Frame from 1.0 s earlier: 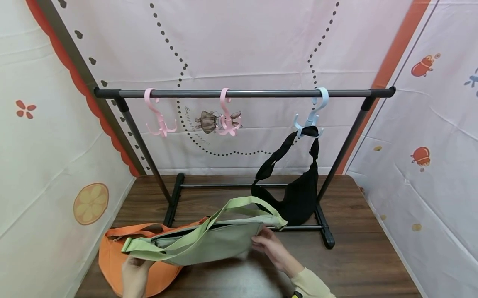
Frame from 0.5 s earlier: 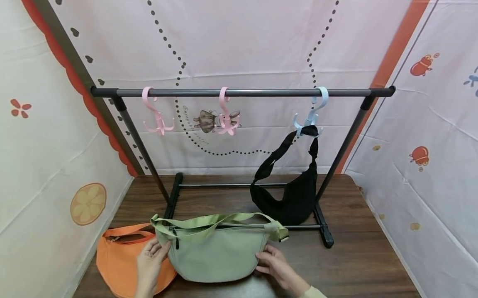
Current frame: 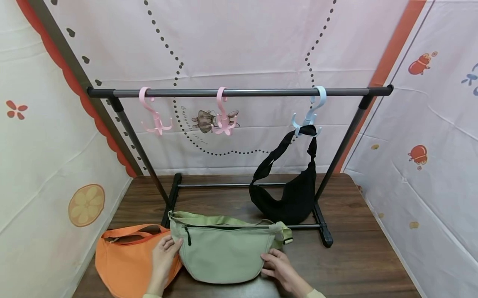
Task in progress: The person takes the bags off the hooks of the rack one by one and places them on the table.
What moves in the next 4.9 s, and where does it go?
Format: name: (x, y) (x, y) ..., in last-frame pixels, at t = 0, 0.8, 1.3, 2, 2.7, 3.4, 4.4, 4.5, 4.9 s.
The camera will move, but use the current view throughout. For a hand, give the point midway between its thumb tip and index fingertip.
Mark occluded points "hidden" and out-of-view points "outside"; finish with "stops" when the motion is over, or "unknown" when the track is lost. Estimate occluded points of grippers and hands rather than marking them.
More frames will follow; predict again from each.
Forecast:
green crossbody bag: (223, 253) (229, 254) (230, 254) (239, 252) stops
left hand: (175, 236) (184, 237) (183, 238) (180, 232) (214, 191) (273, 120) (327, 96) (326, 96) (323, 97)
right hand: (259, 256) (263, 259) (263, 260) (275, 256) (288, 241) (288, 238) (289, 233) (289, 232) (307, 188)

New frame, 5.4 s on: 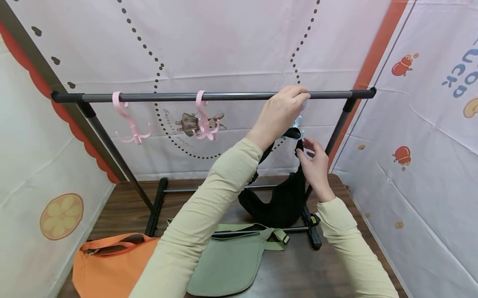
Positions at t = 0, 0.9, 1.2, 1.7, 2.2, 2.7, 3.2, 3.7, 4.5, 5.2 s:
black crossbody bag: (282, 206) (283, 207) (283, 207) (285, 205) (292, 202) (293, 200) (289, 212) (290, 217) (287, 249) (285, 238)
left hand: (303, 99) (303, 99) (303, 99) (304, 99) (303, 99) (303, 100) (277, 135) (242, 196) (234, 226) (222, 224)
right hand: (300, 143) (298, 136) (297, 133) (306, 126) (307, 110) (315, 110) (314, 119) (316, 124) (332, 134) (320, 151)

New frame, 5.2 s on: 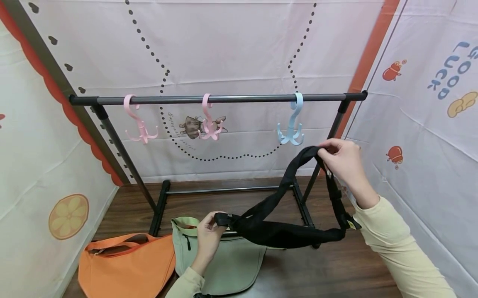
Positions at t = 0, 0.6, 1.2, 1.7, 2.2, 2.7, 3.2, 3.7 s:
black crossbody bag: (285, 235) (278, 249) (271, 233) (275, 235) (282, 242) (293, 245) (303, 256) (304, 258)
left hand: (225, 219) (217, 223) (216, 218) (220, 217) (229, 224) (243, 227) (259, 231) (263, 234)
right hand: (316, 149) (303, 187) (313, 212) (311, 234) (309, 234) (323, 230) (334, 239) (335, 242)

